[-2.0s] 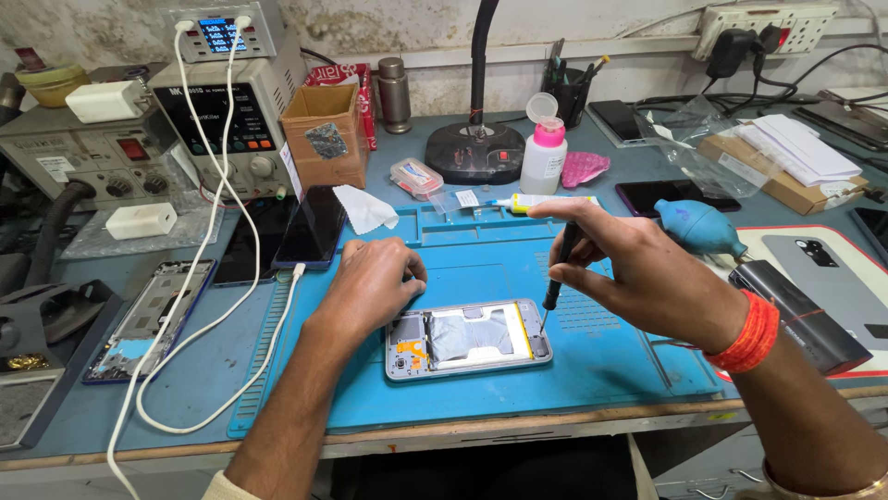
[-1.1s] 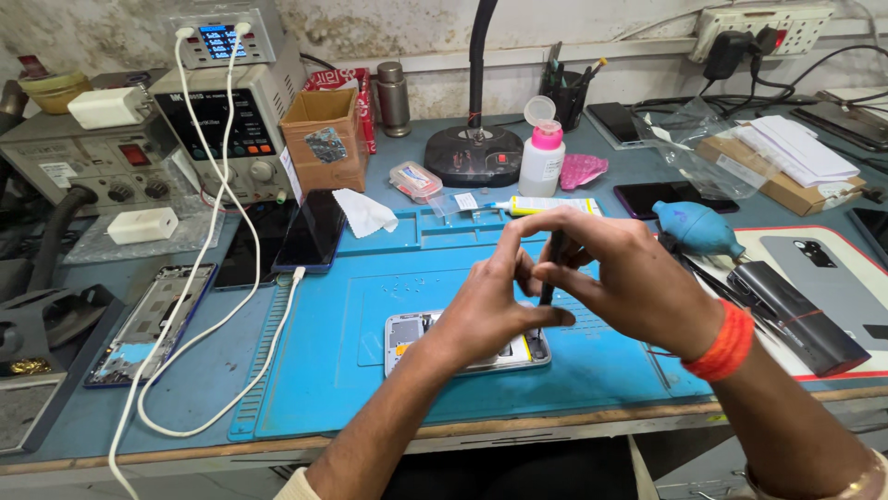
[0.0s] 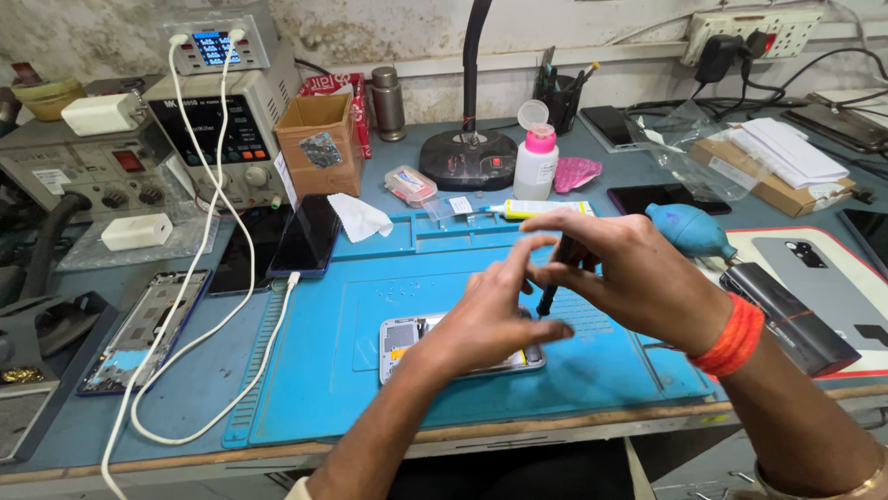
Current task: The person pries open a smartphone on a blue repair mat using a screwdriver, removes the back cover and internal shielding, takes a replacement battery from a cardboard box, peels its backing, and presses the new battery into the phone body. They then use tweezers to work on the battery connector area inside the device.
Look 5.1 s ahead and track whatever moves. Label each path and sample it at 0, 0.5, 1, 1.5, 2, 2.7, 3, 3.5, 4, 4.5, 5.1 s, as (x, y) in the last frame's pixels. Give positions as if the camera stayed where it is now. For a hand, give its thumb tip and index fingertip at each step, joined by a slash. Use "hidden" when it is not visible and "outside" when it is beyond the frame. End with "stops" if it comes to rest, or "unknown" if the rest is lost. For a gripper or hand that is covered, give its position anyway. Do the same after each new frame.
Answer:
black precision screwdriver: (552, 282) (554, 287) (562, 293) (565, 294) (567, 288) (565, 311) (565, 309) (551, 315) (553, 312) (560, 305) (565, 304)
left hand: (566, 333)/(553, 240) (560, 333)/(566, 241) (538, 340)/(547, 293) (523, 337)/(535, 325) (535, 345)/(536, 338) (521, 351)/(534, 343) (522, 351)/(535, 346) (532, 336)/(539, 311) (517, 343)/(529, 322) (521, 343)/(543, 320) (526, 348)/(544, 325)
right hand: (554, 276)/(531, 224) (545, 301)/(534, 283) (564, 283)/(589, 277) (566, 293)/(564, 289) (583, 287)/(567, 274) (575, 313)/(565, 303) (574, 312)/(564, 303) (526, 335)/(511, 323) (545, 333)/(514, 323) (556, 332)/(550, 298) (553, 319)/(551, 314)

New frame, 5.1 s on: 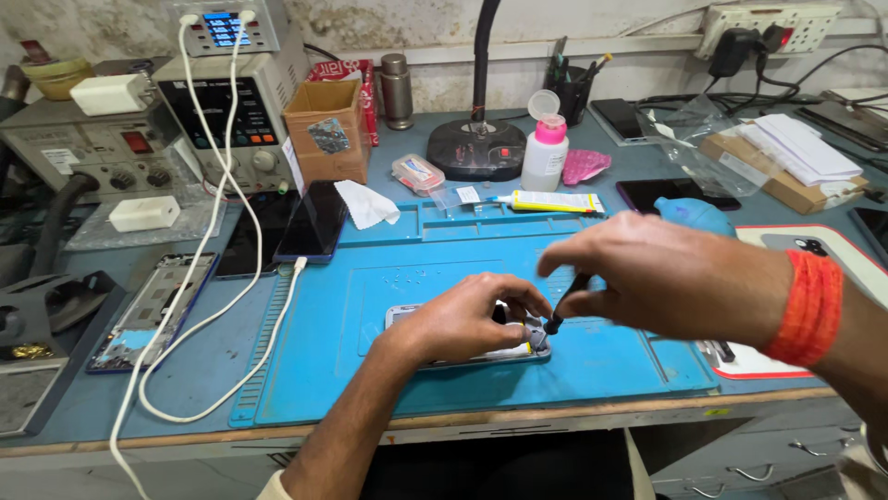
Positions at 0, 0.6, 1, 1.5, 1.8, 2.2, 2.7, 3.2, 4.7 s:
black precision screwdriver: (570, 296) (570, 304) (570, 302) (576, 285) (577, 278) (575, 283) (576, 283) (582, 243) (565, 275)
left hand: (529, 340)/(548, 318) (529, 341)/(551, 317) (529, 352)/(543, 328) (531, 352)/(533, 336) (512, 328)/(512, 316) (412, 276)/(416, 270) (521, 323)/(525, 307) (468, 286)/(466, 280) (439, 386)/(415, 259)
right hand: (558, 311)/(556, 305) (561, 307)/(567, 304) (584, 311)/(575, 298) (591, 285)/(573, 273) (586, 269)/(571, 261) (583, 280)/(575, 266) (584, 276)/(574, 264) (590, 253)/(586, 235) (588, 285)/(594, 268)

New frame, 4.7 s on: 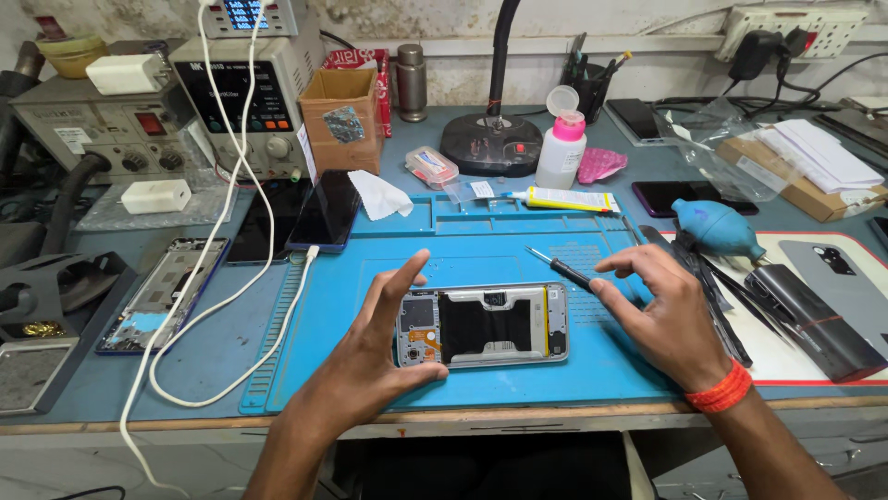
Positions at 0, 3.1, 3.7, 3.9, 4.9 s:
smartphone with back cover removed: (481, 326) (481, 330) (487, 333) (486, 331) (485, 298)
thin SIM ejector pin: hidden hidden hidden (505, 180) (540, 254)
right hand: (598, 286)/(605, 268) (696, 150)/(694, 91) (491, 210)/(493, 197) (509, 183)/(509, 178) (560, 243)/(559, 229)

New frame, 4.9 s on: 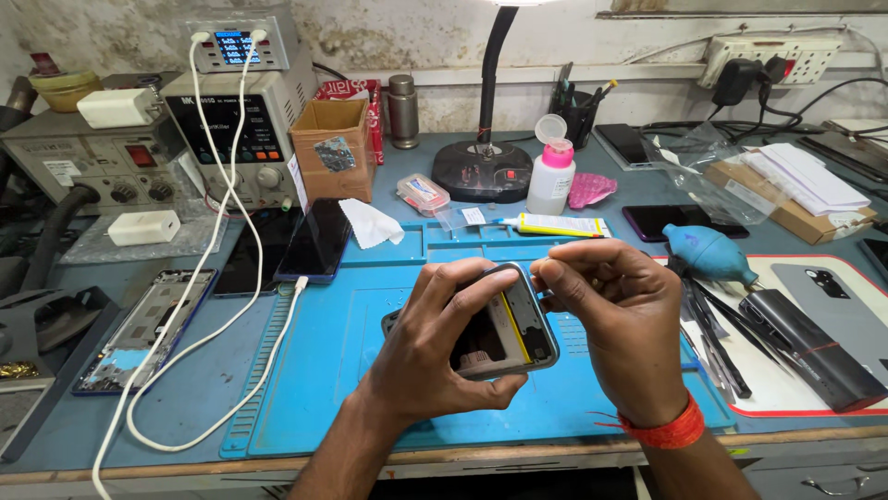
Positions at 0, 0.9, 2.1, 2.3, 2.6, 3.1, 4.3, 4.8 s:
smartphone with back cover removed: (479, 328) (481, 325) (448, 292) (447, 293) (470, 309) (431, 302) (409, 334) (405, 340)
left hand: (518, 374)/(510, 273) (525, 375)/(518, 271) (498, 336)/(436, 236) (491, 340)/(438, 237) (475, 347)/(469, 248) (431, 304)/(437, 233) (432, 317)/(440, 276) (435, 327)/(451, 291)
right hand: (553, 270)/(552, 256) (548, 265)/(553, 252) (575, 273)/(580, 261) (558, 271)/(550, 237) (521, 290)/(502, 251) (499, 300)/(481, 273) (495, 353)/(484, 330) (495, 359)/(489, 346)

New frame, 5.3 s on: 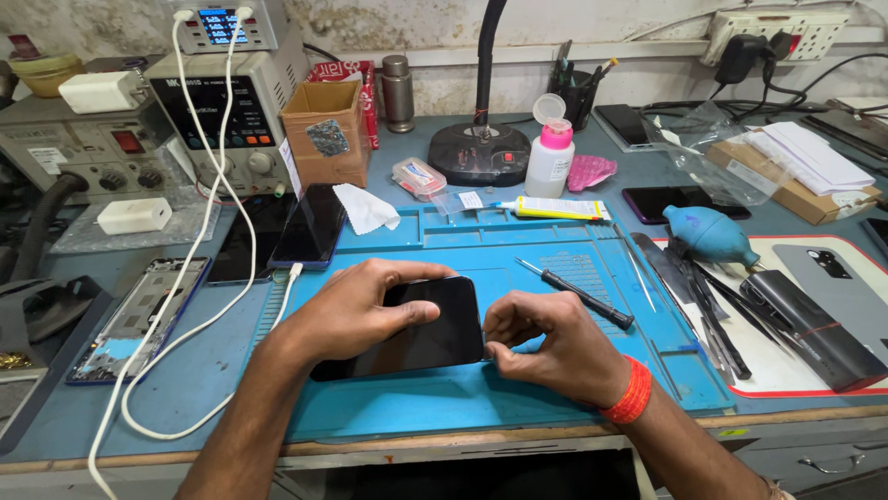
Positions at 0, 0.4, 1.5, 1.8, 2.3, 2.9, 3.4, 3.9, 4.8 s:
smartphone with back cover removed: (402, 331) (404, 333) (399, 334) (397, 333) (388, 321) (395, 289) (479, 309) (479, 338) (481, 346)
small SIM card tray: hidden hidden (486, 346) (482, 346) (489, 304) hidden hidden (447, 263) (447, 263)
left hand: (436, 317)/(450, 281) (440, 321)/(452, 281) (437, 322)/(455, 287) (435, 319)/(451, 283) (406, 304)/(418, 261) (377, 276)/(352, 226) (492, 342)/(473, 240) (514, 389)/(506, 269) (529, 400)/(532, 284)
right hand: (492, 353)/(490, 334) (493, 354)/(494, 339) (494, 359)/(494, 340) (490, 350)/(490, 337) (498, 301)/(490, 294) (457, 258)/(446, 242) (542, 337)/(526, 305) (561, 368)/(535, 353) (558, 368)/(541, 351)

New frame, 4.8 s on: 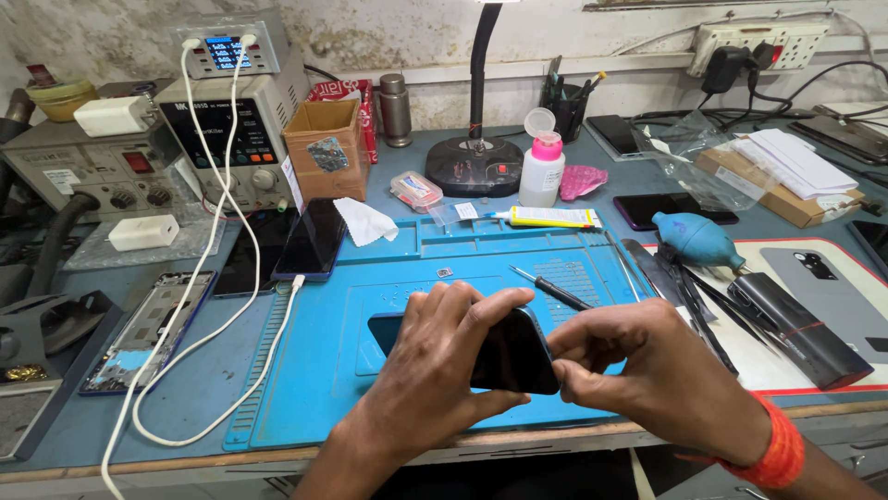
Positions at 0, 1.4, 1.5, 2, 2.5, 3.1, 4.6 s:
smartphone with back cover removed: (479, 351) (491, 356) (498, 359) (497, 357) (514, 359) (454, 308) (578, 325)
left hand: (526, 403)/(525, 291) (535, 365)/(563, 297) (516, 372)/(516, 297) (478, 369)/(466, 350) (492, 366)/(434, 266) (494, 298)/(405, 233) (573, 348)/(553, 263)
right hand: (554, 372)/(537, 356) (601, 343)/(576, 337) (596, 343)/(569, 339) (576, 347)/(567, 345) (473, 359)/(461, 341) (482, 278)/(469, 258) (626, 295)/(600, 270)

